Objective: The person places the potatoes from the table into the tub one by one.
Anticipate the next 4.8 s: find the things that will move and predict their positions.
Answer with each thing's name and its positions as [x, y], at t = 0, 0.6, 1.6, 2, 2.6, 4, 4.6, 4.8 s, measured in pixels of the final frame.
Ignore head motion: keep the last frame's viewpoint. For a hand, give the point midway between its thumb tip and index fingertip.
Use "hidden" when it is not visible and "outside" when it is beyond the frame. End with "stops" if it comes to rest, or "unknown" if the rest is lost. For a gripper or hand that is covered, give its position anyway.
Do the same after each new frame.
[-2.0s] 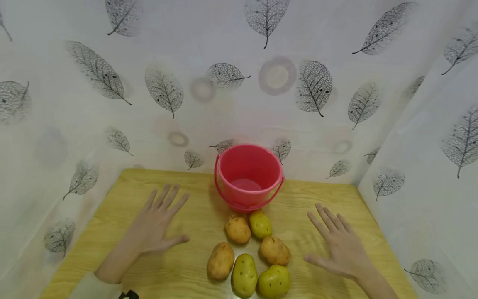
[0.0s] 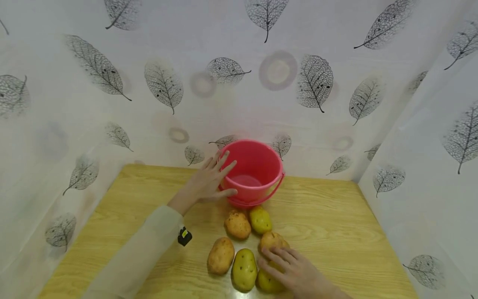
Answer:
large yellow-green potato: [273, 277] [272, 278] [272, 280] [271, 286] [271, 274] [261, 200] [257, 181] [256, 177]
right hand: [263, 282] [261, 286] [262, 288] [263, 294] [266, 280] [254, 204] [249, 184] [248, 179]

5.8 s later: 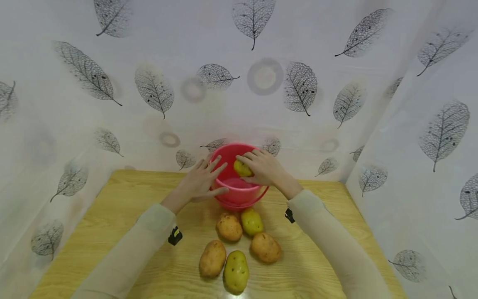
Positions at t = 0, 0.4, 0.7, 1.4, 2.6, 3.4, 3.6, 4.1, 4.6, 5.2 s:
large yellow-green potato: [244, 168] [244, 166] [244, 166] [235, 179] stops
right hand: [238, 169] [238, 167] [238, 168] [239, 164] [247, 179] [252, 211] [253, 220] [257, 236] [257, 248] [257, 251]

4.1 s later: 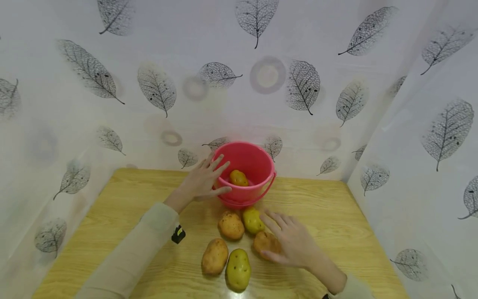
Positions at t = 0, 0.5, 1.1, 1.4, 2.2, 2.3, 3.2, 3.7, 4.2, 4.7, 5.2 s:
brown potato: [267, 246] [267, 246] [268, 246] [267, 247] [267, 247] [267, 247] [273, 231] [271, 220] [269, 207] [263, 191] [258, 176]
right hand: [260, 234] [259, 246] [259, 249] [259, 250] [259, 250] [261, 250] [264, 231] [263, 220] [261, 207] [256, 193] [251, 176]

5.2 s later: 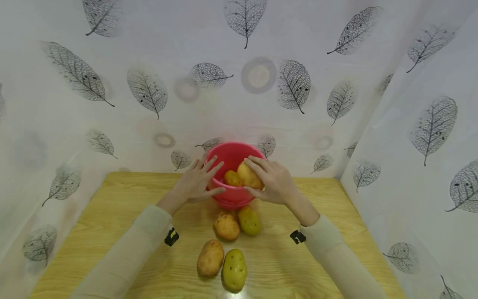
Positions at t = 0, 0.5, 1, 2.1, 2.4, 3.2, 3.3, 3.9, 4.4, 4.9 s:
brown potato: [251, 175] [247, 165] [244, 162] [244, 163] [245, 163] hidden hidden hidden hidden hidden
right hand: [244, 176] [241, 164] [238, 160] [237, 162] [238, 162] [242, 158] [242, 158] [242, 168] [245, 178] [250, 191]

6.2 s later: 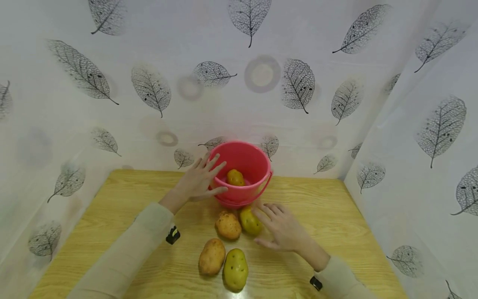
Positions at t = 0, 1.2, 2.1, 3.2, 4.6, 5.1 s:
small yellow-green potato: [251, 220] [250, 221] [253, 228] [258, 234] [262, 223] [259, 211]
right hand: [251, 225] [245, 225] [247, 230] [250, 234] [254, 226] [250, 212]

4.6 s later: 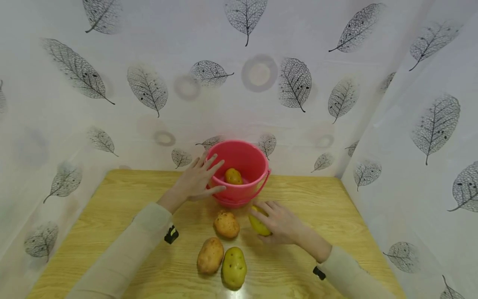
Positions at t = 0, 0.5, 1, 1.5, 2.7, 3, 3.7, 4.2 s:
small yellow-green potato: [260, 222] [257, 210] [254, 195] [252, 181] [246, 158] [246, 158] [245, 157] [244, 174]
right hand: [252, 225] [248, 211] [245, 197] [243, 184] [239, 160] stops

